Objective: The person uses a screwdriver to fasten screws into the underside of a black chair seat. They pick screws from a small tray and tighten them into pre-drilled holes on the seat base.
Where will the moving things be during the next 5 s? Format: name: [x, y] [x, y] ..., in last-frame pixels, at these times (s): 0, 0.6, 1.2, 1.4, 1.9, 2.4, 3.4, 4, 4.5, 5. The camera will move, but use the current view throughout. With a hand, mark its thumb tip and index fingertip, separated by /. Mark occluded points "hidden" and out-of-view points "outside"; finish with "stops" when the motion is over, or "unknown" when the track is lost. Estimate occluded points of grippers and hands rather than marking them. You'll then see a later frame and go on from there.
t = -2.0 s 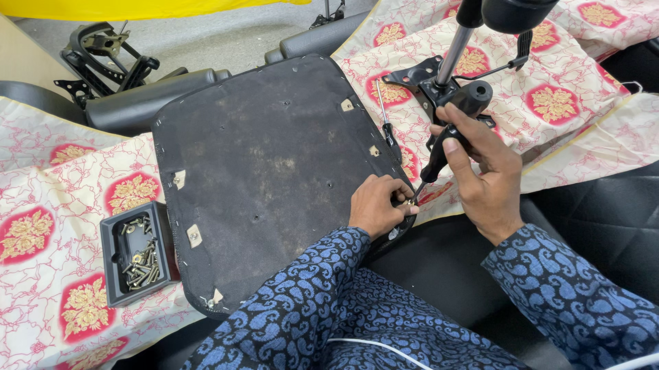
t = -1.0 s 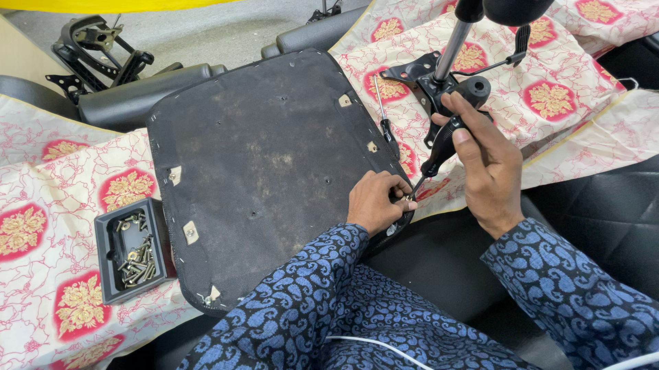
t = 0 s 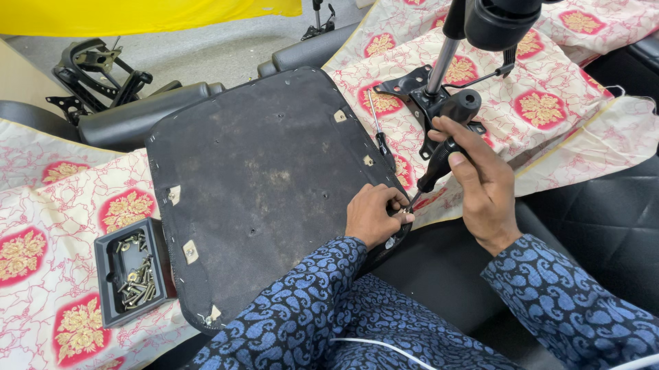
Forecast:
right hand: [454, 159]/[445, 130] [449, 162]/[445, 129] [446, 162]/[445, 134] [434, 157]/[436, 140] [435, 157]/[442, 136] [435, 157]/[438, 136] [444, 157]/[437, 128] [441, 157]/[435, 129] [450, 150]/[440, 123] [449, 157]/[437, 125]

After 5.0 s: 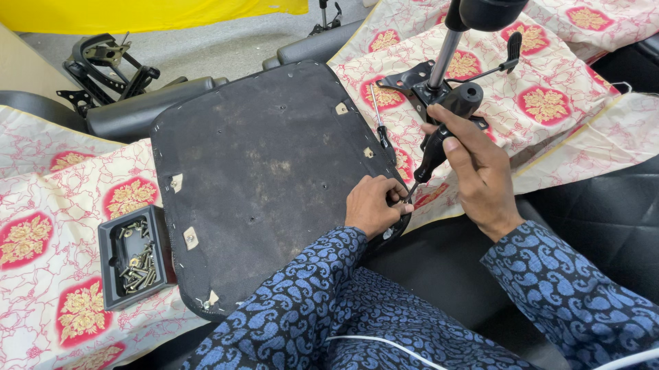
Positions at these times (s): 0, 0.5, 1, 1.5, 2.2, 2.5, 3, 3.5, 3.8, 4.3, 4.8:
right hand: [447, 144]/[436, 112] [449, 142]/[438, 111] [443, 139]/[431, 117] [437, 141]/[435, 120] [433, 144]/[438, 128] [448, 136]/[441, 106] [460, 144]/[445, 120] [447, 137]/[438, 121] [444, 141]/[440, 112] [450, 142]/[437, 119] [441, 140]/[438, 125]

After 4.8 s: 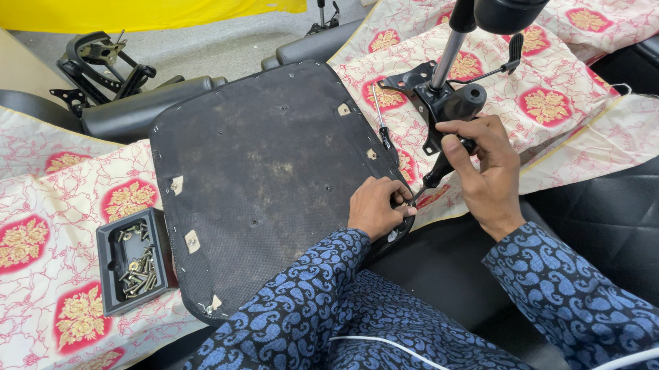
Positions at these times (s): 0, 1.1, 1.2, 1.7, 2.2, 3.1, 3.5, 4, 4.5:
right hand: [446, 140]/[442, 125] [443, 144]/[444, 122] [438, 148]/[444, 128] [438, 144]/[443, 125] [442, 142]/[444, 118] [456, 144]/[443, 116] [440, 147]/[444, 127] [440, 150]/[445, 133] [432, 150]/[437, 133]

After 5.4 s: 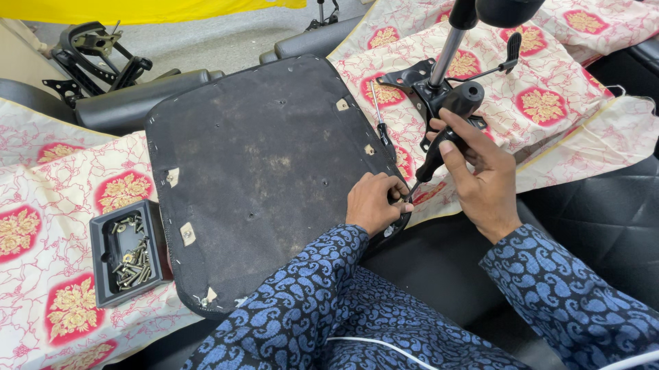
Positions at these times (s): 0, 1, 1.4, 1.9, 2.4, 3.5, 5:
right hand: [445, 148]/[444, 117] [450, 150]/[449, 113] [449, 140]/[442, 118] [447, 137]/[438, 111] [448, 133]/[441, 110] [437, 140]/[436, 116] [442, 140]/[440, 114]

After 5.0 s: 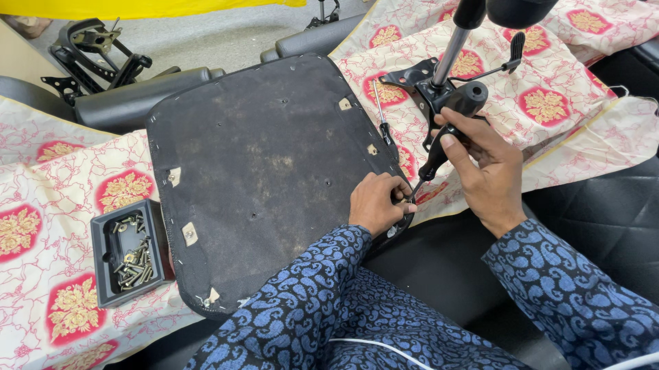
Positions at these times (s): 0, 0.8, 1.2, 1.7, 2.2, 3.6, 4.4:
large black-handled screwdriver: [427, 172] [431, 176] [428, 174] [429, 173] [427, 172] [428, 124] [414, 145]
right hand: [446, 140]/[445, 114] [443, 144]/[447, 123] [446, 147]/[447, 119] [453, 144]/[448, 115] [435, 145]/[436, 121] [462, 136]/[449, 135] [369, 147]/[368, 145]

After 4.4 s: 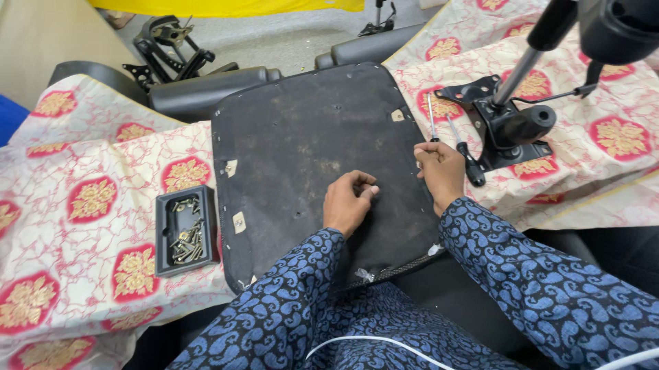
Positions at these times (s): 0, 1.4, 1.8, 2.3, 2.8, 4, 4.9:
small metal screw: hidden hidden hidden hidden hidden [178, 198] [357, 144]
left hand: [374, 189]/[371, 182] [151, 260]/[142, 257] [166, 263]/[149, 254] [169, 255]/[167, 251] [179, 241]/[159, 243] [181, 203]/[170, 197] [356, 145]/[349, 132]
right hand: [417, 151]/[415, 150] [169, 243]/[158, 241] [180, 252]/[170, 256] [182, 242]/[166, 240] [188, 242]/[175, 238] [187, 207]/[179, 194] [357, 142]/[358, 136]

